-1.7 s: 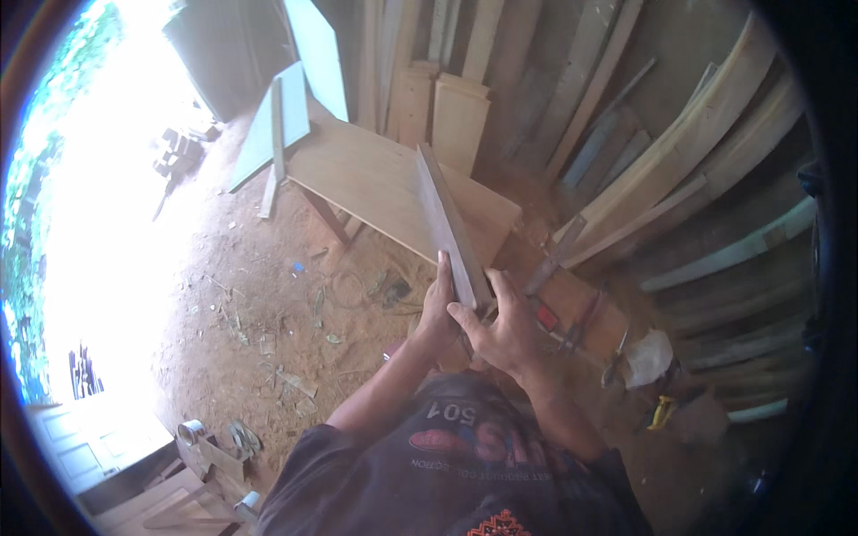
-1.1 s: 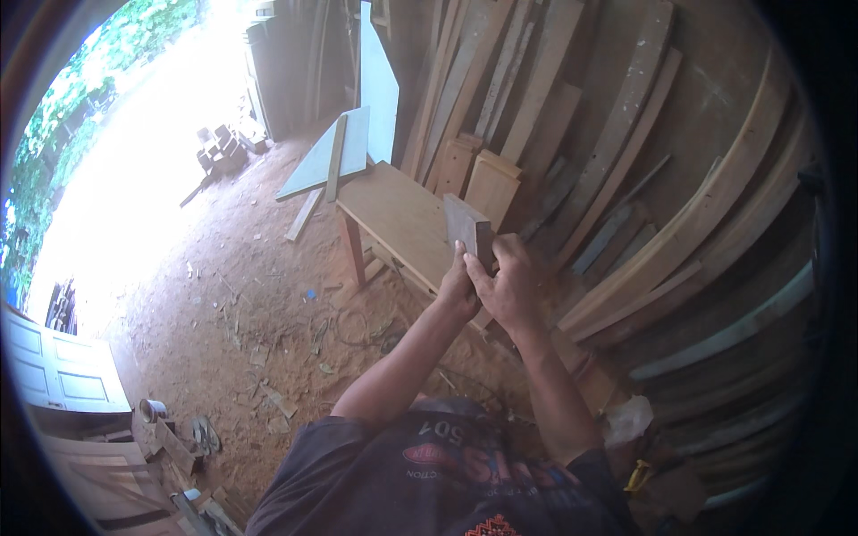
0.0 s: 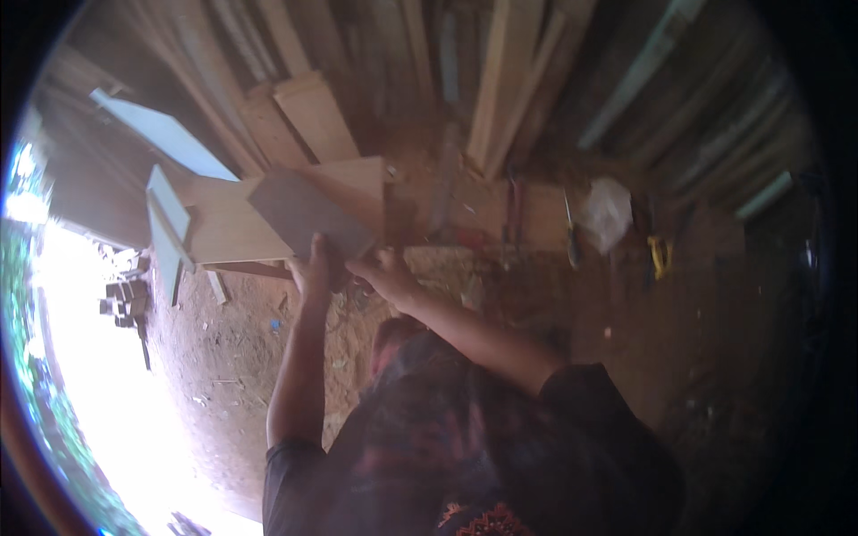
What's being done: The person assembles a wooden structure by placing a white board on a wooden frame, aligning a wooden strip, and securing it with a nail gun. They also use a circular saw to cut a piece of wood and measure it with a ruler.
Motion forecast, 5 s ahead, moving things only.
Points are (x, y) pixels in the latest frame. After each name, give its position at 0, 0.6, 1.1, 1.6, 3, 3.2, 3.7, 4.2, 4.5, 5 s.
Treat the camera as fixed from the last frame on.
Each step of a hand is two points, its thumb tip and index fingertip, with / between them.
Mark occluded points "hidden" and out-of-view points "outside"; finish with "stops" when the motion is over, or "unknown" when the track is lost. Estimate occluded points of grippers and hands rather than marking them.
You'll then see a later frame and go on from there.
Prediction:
short dark brown wooden plank: (308, 221) (306, 220) (302, 212) (293, 207) (284, 213) (281, 215) (293, 202) (311, 196) (272, 167) (271, 180)
orange electric hand planer: hidden (544, 350) hidden hidden (516, 307) (475, 239) (356, 249) (336, 237) (264, 212) (293, 217)
left hand: (319, 237)/(302, 242) (346, 282)/(321, 235) (331, 260)/(316, 226) (330, 251)/(314, 217) (347, 239)/(299, 234) (345, 236)/(298, 233) (363, 237)/(356, 225) (416, 259)/(398, 245) (413, 259)/(374, 244) (387, 244)/(358, 230)
right hand: (351, 266)/(357, 269) (501, 360)/(505, 364) (461, 287)/(467, 284) (476, 301)/(486, 294) (525, 338)/(520, 311) (484, 294)/(478, 259) (329, 255)/(347, 267) (306, 240)/(328, 257) (222, 192)/(247, 209) (250, 200)/(273, 224)

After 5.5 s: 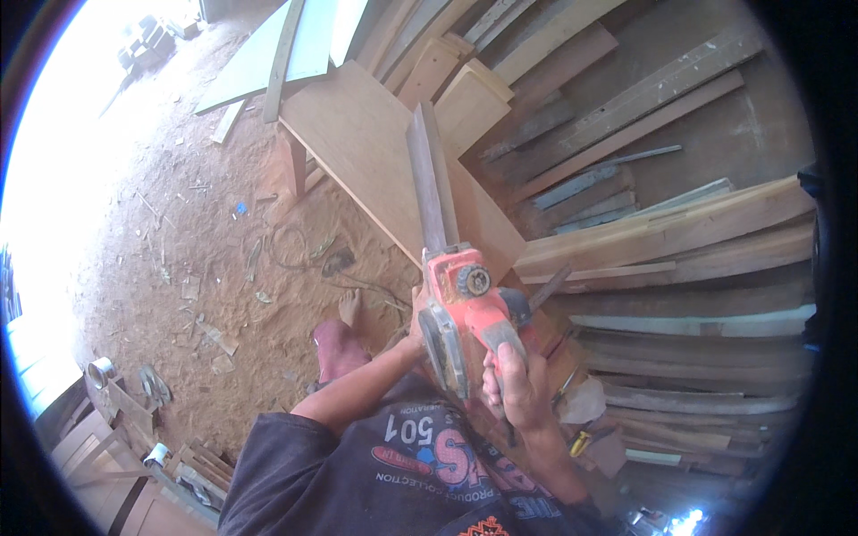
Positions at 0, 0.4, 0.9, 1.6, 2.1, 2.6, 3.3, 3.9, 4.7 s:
short dark brown wooden plank: (433, 194) (435, 177) (451, 251) (445, 199) (454, 170) (451, 193) (426, 238) (410, 205) (422, 165)
orange electric hand planer: (469, 316) (461, 280) (430, 155) (566, 350) (561, 361) (553, 357) (548, 363) (559, 373) (561, 360)
left hand: (434, 289)/(460, 285) (457, 315)/(459, 300) (459, 319)/(431, 284) (466, 274)/(430, 213) (478, 219)/(447, 161) (474, 264)/(448, 209) (409, 234)/(439, 212) (427, 200)/(397, 188) (451, 226)/(414, 175)
right hand: (506, 344)/(489, 366) (501, 280)/(484, 308) (460, 89)/(449, 129) (607, 364)/(576, 358) (592, 368)/(569, 368) (583, 363)/(560, 363) (577, 375)/(555, 372) (586, 369)/(569, 361) (587, 372)/(568, 370)

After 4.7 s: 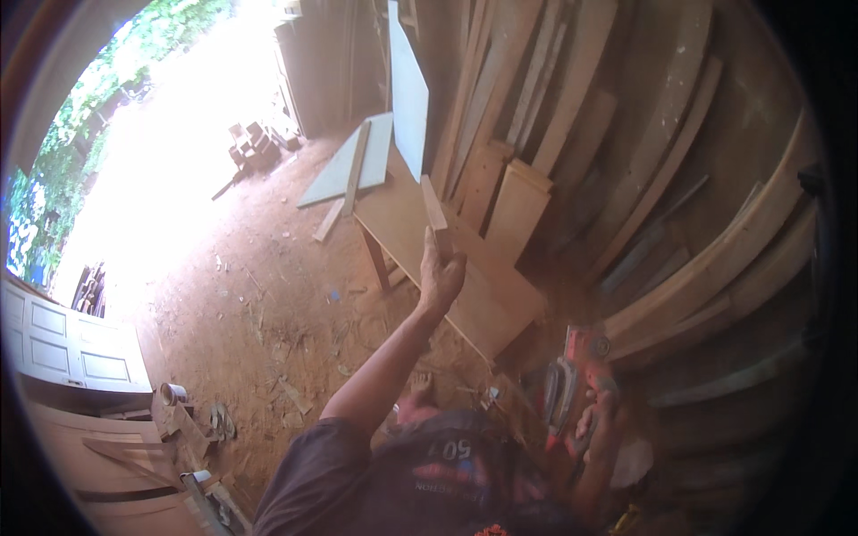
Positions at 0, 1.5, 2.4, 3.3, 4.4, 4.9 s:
short dark brown wooden plank: (436, 217) (466, 255) (469, 259) (484, 279) (426, 278) (457, 282)
orange electric hand planer: (579, 382) (482, 325) (495, 339) (422, 196) (596, 388) (594, 386)
left hand: (460, 258)/(434, 227) (489, 332)/(505, 329) (507, 334)/(499, 316) (514, 349)/(468, 308) (443, 339)/(440, 329) (431, 343)/(443, 306)
right hand: (608, 391)/(592, 396) (510, 335)/(508, 359) (523, 341)/(522, 364) (429, 153)/(435, 180) (641, 392)/(617, 397) (634, 389)/(613, 395)

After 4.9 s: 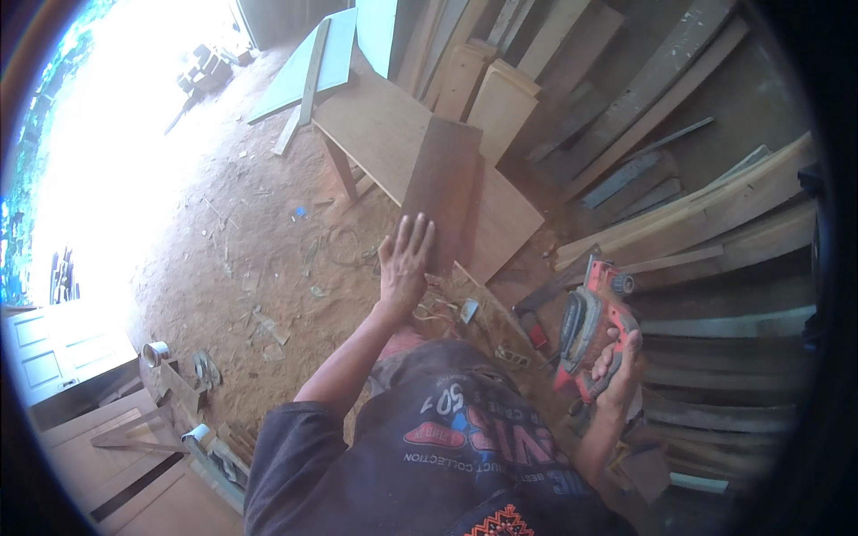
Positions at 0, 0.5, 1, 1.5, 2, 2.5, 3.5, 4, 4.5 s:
short dark brown wooden plank: (441, 194) (447, 203) (448, 174) (441, 171) (437, 171) (445, 217) (441, 187) (429, 169) (371, 200)
orange electric hand planer: (597, 322) (589, 325) (583, 320) (590, 330) (586, 322) (577, 315) (578, 328) (579, 327) (576, 315)
left hand: (413, 265)/(426, 222) (426, 243)/(427, 252) (420, 206)/(438, 192) (421, 198)/(433, 188) (405, 197)/(420, 186) (435, 262)/(443, 273) (453, 273)/(451, 224) (445, 247)/(433, 202) (396, 252)/(397, 241)
right hand: (639, 332)/(615, 333) (628, 334)/(606, 336) (619, 327)/(600, 323) (619, 328)/(603, 327) (611, 328)/(594, 330) (598, 337)/(584, 334) (593, 352)/(582, 347) (599, 348)/(583, 346) (599, 338)/(586, 332)

